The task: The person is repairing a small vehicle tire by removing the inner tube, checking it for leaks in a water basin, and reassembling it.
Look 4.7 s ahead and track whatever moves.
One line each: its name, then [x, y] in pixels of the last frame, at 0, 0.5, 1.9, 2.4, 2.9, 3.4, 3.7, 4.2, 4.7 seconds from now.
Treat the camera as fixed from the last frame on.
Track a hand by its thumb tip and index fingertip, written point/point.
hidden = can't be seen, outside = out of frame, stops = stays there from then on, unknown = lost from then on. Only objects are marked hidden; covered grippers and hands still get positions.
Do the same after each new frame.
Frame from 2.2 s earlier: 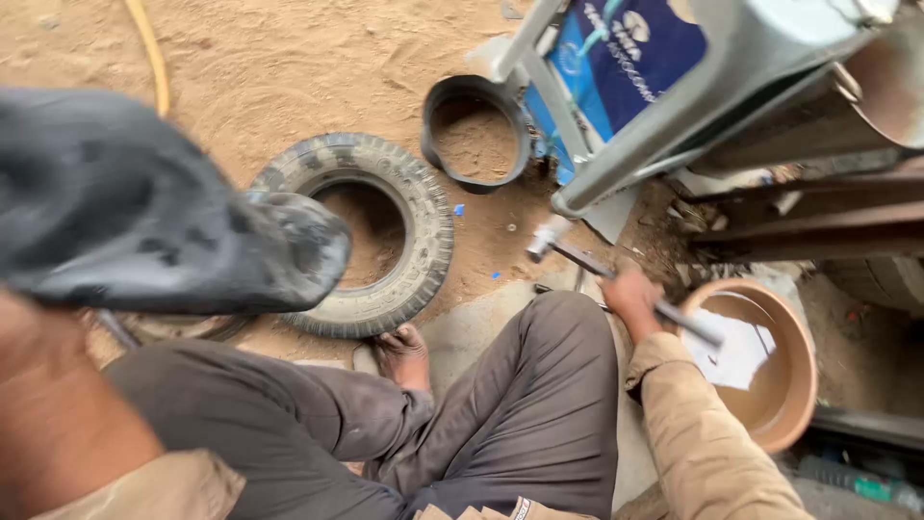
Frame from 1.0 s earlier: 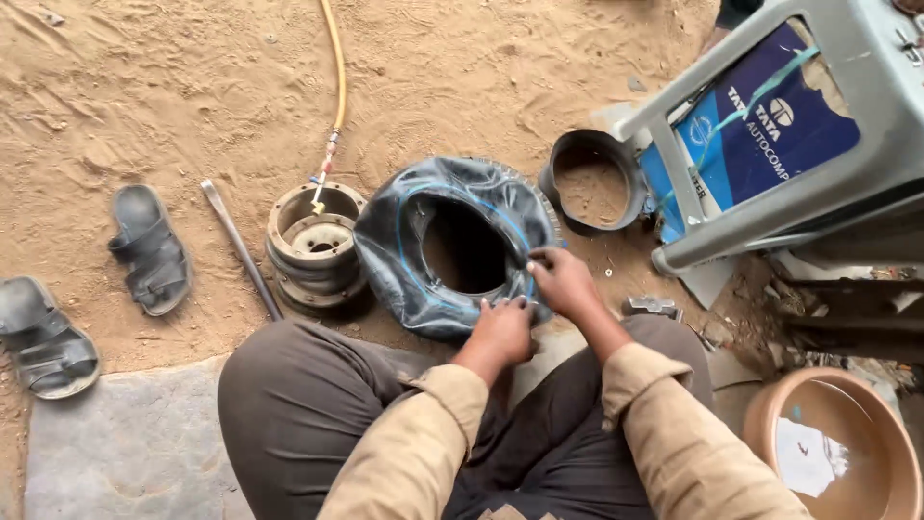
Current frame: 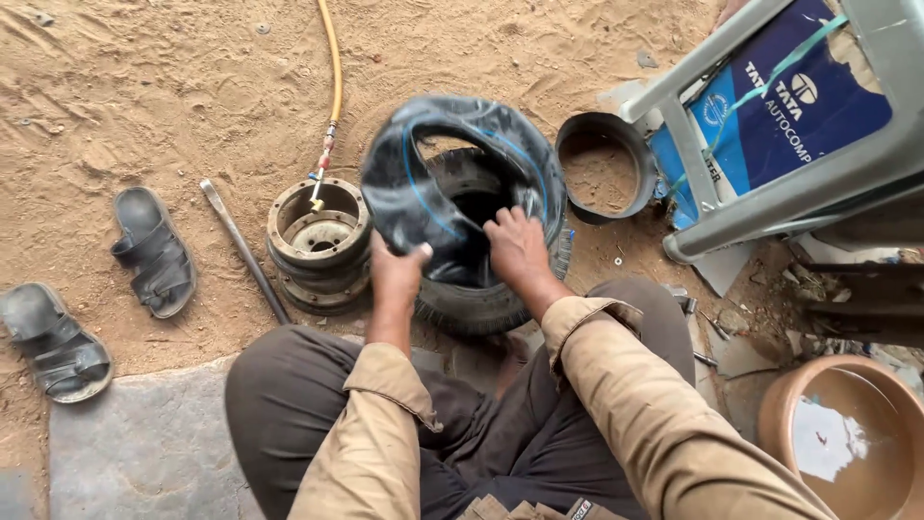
black rubber inner tube: [459, 191] [463, 195] [484, 218] [491, 198] [515, 206] [497, 219] [494, 210] [478, 213] [450, 223]
small dusty tire: [479, 267] [471, 259] [477, 266] [480, 258] [462, 247] [466, 252] [475, 243] [463, 245] [459, 247]
left hand: [424, 247]/[386, 225] [427, 261]/[388, 218] [426, 243]/[406, 221] [432, 214]/[423, 193] [467, 198]/[479, 170] [455, 225]/[391, 184] [436, 217]/[383, 181] [412, 231]/[400, 232] [510, 264]/[499, 253]
right hand: [496, 239]/[489, 233] [464, 282]/[477, 250] [431, 308]/[474, 313] [445, 279]/[470, 269] [435, 263]/[451, 272] [434, 290]/[449, 288] [427, 286]/[465, 266] [439, 286]/[464, 278] [459, 192]/[446, 180]

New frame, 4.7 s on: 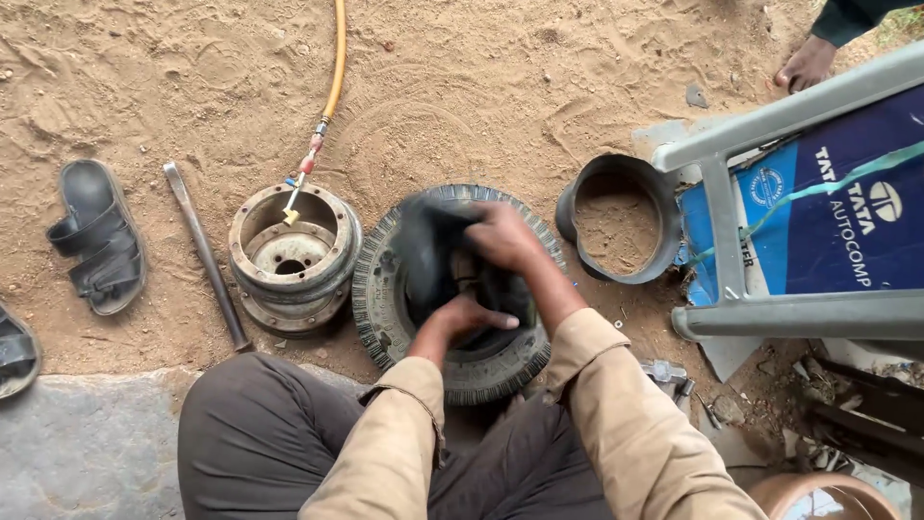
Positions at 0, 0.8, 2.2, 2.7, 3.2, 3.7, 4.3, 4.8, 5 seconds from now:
black rubber inner tube: [455, 263] [446, 259] [464, 290] [453, 291] [450, 295] [451, 290] [451, 281] [455, 288] [450, 289]
small dusty tire: [459, 293] [453, 279] [458, 325] [448, 313] [455, 310] stops
left hand: [513, 322]/[503, 296] [502, 308]/[476, 290] [490, 340]/[465, 339] [476, 344]/[462, 341] [490, 340]/[479, 344] [470, 323]/[463, 318] [444, 282]/[451, 288] [452, 281]/[452, 279] [450, 278]/[450, 277]
right hand: [471, 237]/[459, 216] [491, 274]/[495, 246] [496, 284]/[516, 268] [503, 287]/[500, 273] [495, 314]/[500, 312] [474, 306]/[471, 270] [481, 316]/[477, 285] [460, 321]/[481, 278] [459, 314]/[482, 276]

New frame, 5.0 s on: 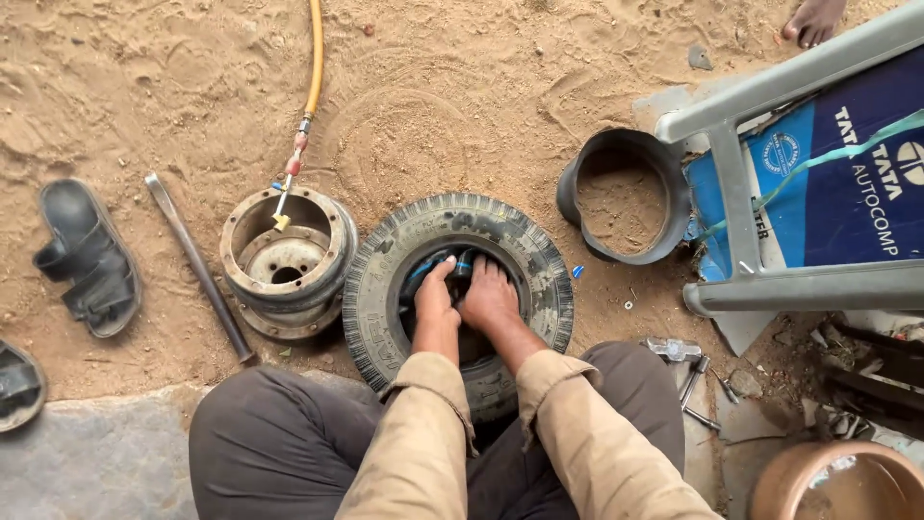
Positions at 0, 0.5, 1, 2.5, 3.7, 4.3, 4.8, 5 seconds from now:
black rubber inner tube: [452, 269] [456, 263] [460, 259] [471, 263] hidden hidden hidden hidden
small dusty tire: [458, 305] [458, 305] [458, 305] [473, 312] [507, 266] [522, 289] [522, 281] [510, 251]
left hand: [451, 258]/[452, 257] [429, 256]/[431, 256] [419, 263]/[419, 258] [520, 405]/[493, 340] [552, 233]/[490, 206] [547, 228]/[481, 201] stops
right hand: [463, 294]/[484, 254] [486, 294]/[487, 261] [481, 299]/[472, 257] [601, 295]/[619, 271] [514, 291]/[510, 278] [477, 318]/[463, 306] [484, 309]/[482, 308] [509, 288]/[507, 285]

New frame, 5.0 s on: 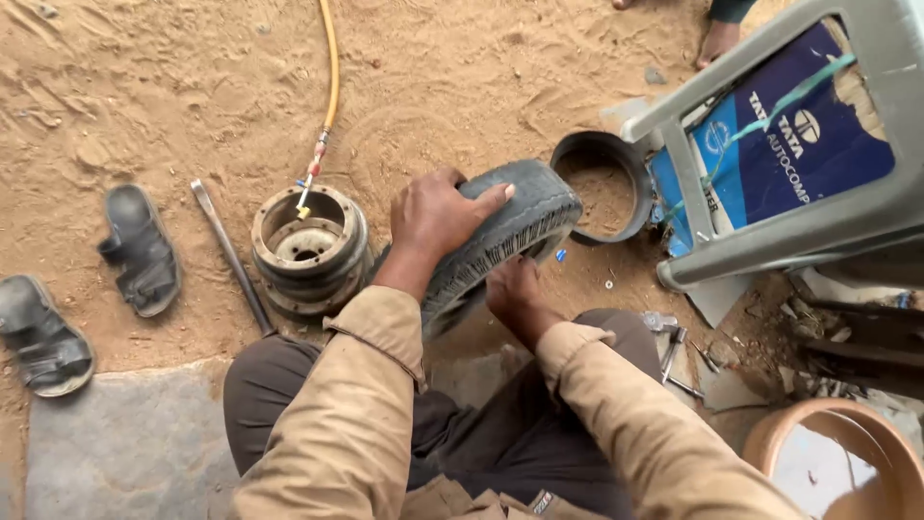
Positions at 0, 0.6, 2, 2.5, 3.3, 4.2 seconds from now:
small dusty tire: [488, 243] [496, 244] [478, 238] [462, 257] stops
black rubber rim flap ring: [599, 188] [599, 188] [599, 188] [599, 188] [623, 136] [536, 260]
left hand: [506, 194]/[459, 191] [482, 174]/[406, 168] [432, 273]/[355, 236] [439, 292]/[409, 256] [468, 375]/[455, 302] [522, 305]/[527, 281]
right hand: [496, 290]/[495, 289] [502, 339]/[567, 277] [421, 226]/[425, 221] [498, 258]/[499, 246] [616, 187]/[622, 176] [607, 238]/[578, 224]

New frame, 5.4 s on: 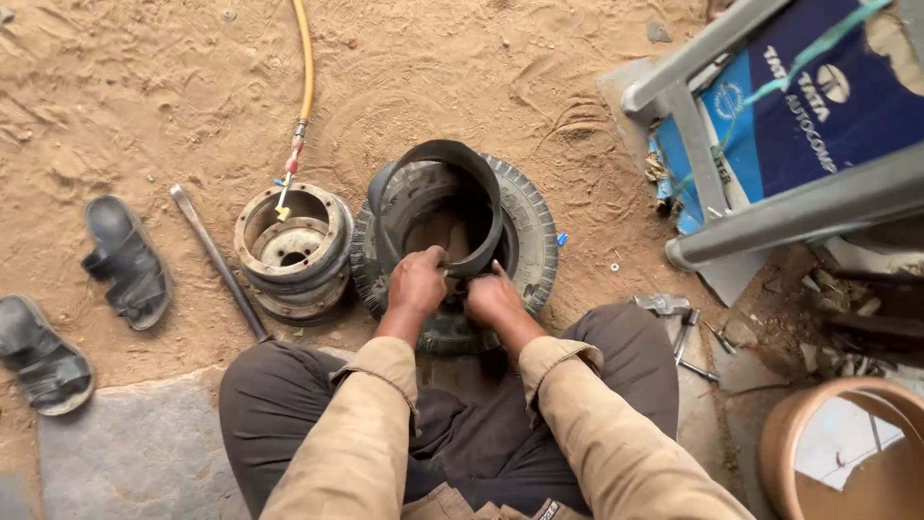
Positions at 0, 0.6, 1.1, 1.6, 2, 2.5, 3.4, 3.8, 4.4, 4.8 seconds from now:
black rubber rim flap ring: [436, 209] [443, 211] [445, 224] [447, 236] [454, 231] [462, 230] [457, 233] stops
left hand: [443, 265]/[445, 256] [450, 272]/[450, 266] [456, 301]/[459, 286] [478, 320]/[453, 281] [480, 346]/[450, 277] [486, 345]/[451, 277] [474, 353]/[440, 276] [466, 352]/[452, 279] [460, 357]/[445, 303] [415, 252]/[393, 228]
right hand: [470, 297]/[466, 289] [467, 287]/[469, 285] [471, 296]/[474, 292] [484, 304]/[466, 276] [483, 299]/[473, 292] [471, 280]/[471, 278] [464, 288]/[467, 282] [464, 284]/[466, 277] [466, 301]/[479, 301] [471, 354]/[473, 293]

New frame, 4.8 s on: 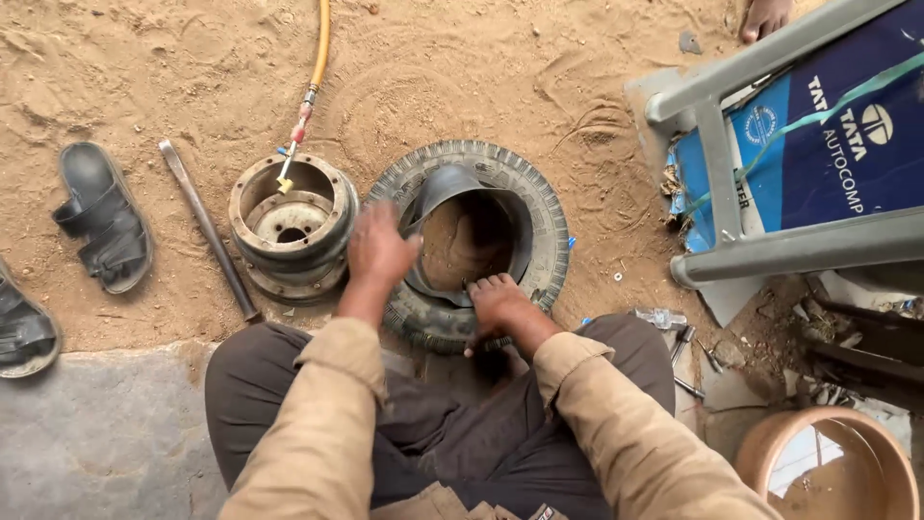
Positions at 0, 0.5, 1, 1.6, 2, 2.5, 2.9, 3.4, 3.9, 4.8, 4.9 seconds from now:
small dusty tire: [465, 246] [465, 246] [462, 250] [458, 239] [460, 226] [475, 284] [468, 278] [470, 277] [466, 228] [478, 276] [472, 277]
black rubber rim flap ring: [465, 234] [473, 234] [462, 242] [459, 238] [460, 275] [461, 347] [455, 342] [452, 342] [457, 285] [454, 335] [453, 337]
left hand: [422, 245]/[401, 217] [418, 210]/[417, 203] [454, 297]/[434, 295] [422, 321]/[434, 297] [427, 302]/[429, 281] [469, 293]/[466, 281] [465, 311]/[459, 297] [412, 361]/[407, 344] [391, 386]/[385, 365] [405, 404]/[396, 380] [436, 390]/[425, 366]
right hand: [468, 355]/[474, 290] [471, 355]/[475, 297] [472, 361]/[479, 303] [481, 358]/[476, 298] [494, 317]/[476, 288] [488, 321]/[484, 314] [506, 331]/[496, 318] [479, 313]/[471, 288] [491, 268]/[482, 251] [509, 278]/[492, 271] [508, 286]/[492, 278]

